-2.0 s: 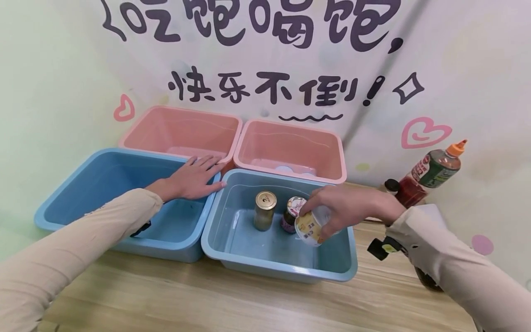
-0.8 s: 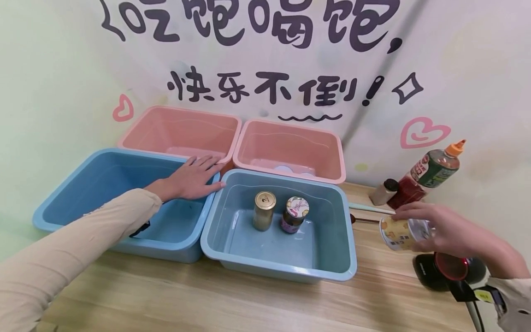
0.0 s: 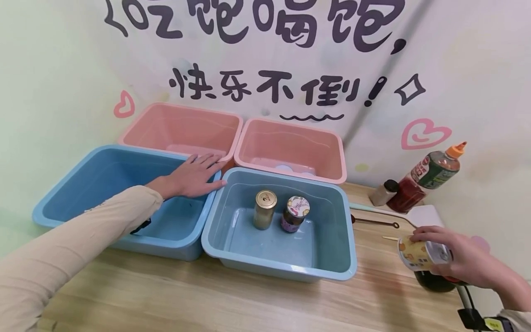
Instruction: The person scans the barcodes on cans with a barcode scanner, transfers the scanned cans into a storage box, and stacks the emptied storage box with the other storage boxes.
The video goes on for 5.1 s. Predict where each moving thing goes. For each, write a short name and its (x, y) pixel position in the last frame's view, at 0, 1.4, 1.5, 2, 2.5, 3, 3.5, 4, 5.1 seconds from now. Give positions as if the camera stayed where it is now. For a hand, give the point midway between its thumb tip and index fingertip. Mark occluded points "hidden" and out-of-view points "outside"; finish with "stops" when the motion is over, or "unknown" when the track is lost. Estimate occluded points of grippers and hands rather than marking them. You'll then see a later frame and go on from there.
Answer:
short can with yellow label: (423, 253) (333, 160) (322, 157) (283, 151) (262, 157) (263, 159) (265, 161) (265, 162) hidden
right hand: (416, 257) (330, 163) (318, 160) (281, 154) (259, 159) (258, 163) (261, 166) (260, 169) (265, 157)

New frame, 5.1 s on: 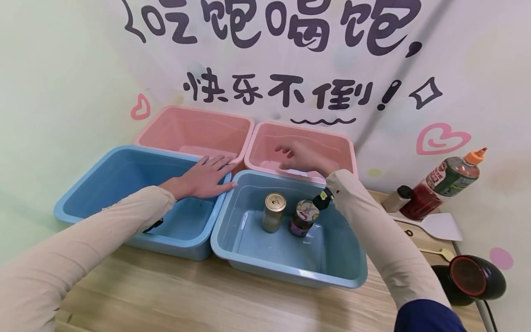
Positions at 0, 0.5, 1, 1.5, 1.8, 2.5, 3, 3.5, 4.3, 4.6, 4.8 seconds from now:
jar with pink label and patterned lid: (304, 218) (304, 218) (304, 218) (304, 218) (302, 220) (300, 222) (301, 222) (329, 202) (410, 204) (424, 223) (435, 241)
right hand: (275, 160) (282, 174) (291, 197) (299, 214) (299, 219) (295, 219) (299, 217) (330, 198) (415, 204) (433, 225) (444, 244)

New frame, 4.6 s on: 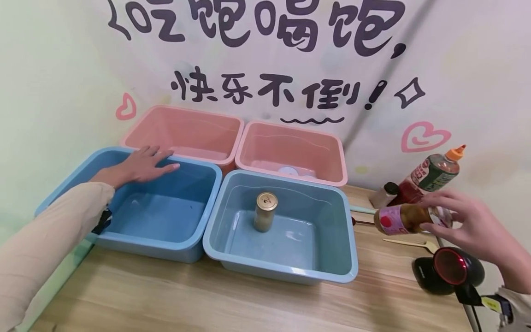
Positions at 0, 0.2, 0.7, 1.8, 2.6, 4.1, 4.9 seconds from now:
jar with pink label and patterned lid: (410, 219) (420, 235) (427, 255) (432, 256) (430, 251) (429, 260) (421, 225)
right hand: (418, 220) (429, 237) (436, 257) (442, 248) (441, 243) (440, 260) (432, 222)

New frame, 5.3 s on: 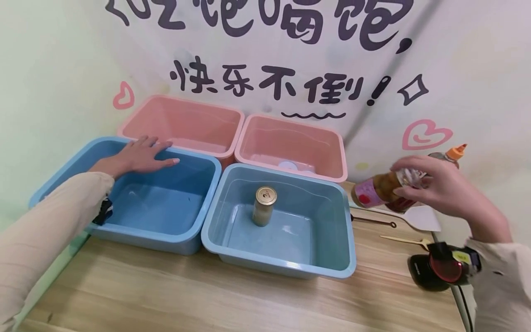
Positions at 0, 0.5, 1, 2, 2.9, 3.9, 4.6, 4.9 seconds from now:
jar with pink label and patterned lid: (386, 187) (323, 153) (287, 135) (228, 127) (214, 143) (209, 145) stops
left hand: (173, 152) (173, 150) (168, 153) (163, 157) unknown
right hand: (393, 183) (329, 146) (291, 125) (226, 116) (207, 143) (205, 147) stops

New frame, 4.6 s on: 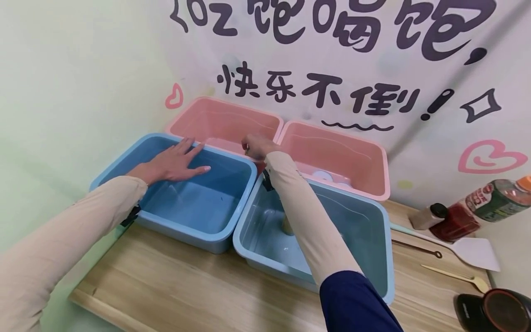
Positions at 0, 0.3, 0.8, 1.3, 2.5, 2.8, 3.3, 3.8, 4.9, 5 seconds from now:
tall clear can with gold lid: (286, 226) (286, 226) (286, 226) (286, 226) (302, 222) (308, 219) (345, 207) (410, 210) (505, 293) (505, 294)
right hand: (244, 153) (245, 153) (249, 136) (268, 160) (289, 209) (297, 208) (337, 192) (423, 198) (520, 282) (521, 284)

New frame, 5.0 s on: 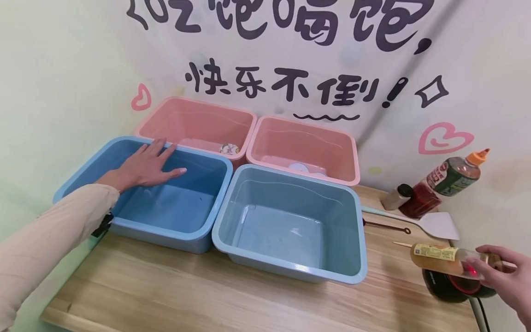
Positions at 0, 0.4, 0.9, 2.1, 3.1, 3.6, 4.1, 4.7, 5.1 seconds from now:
tall clear can with gold lid: (454, 260) (454, 267) hidden (355, 150) (262, 115) (237, 118) (234, 131) (232, 139) (231, 140)

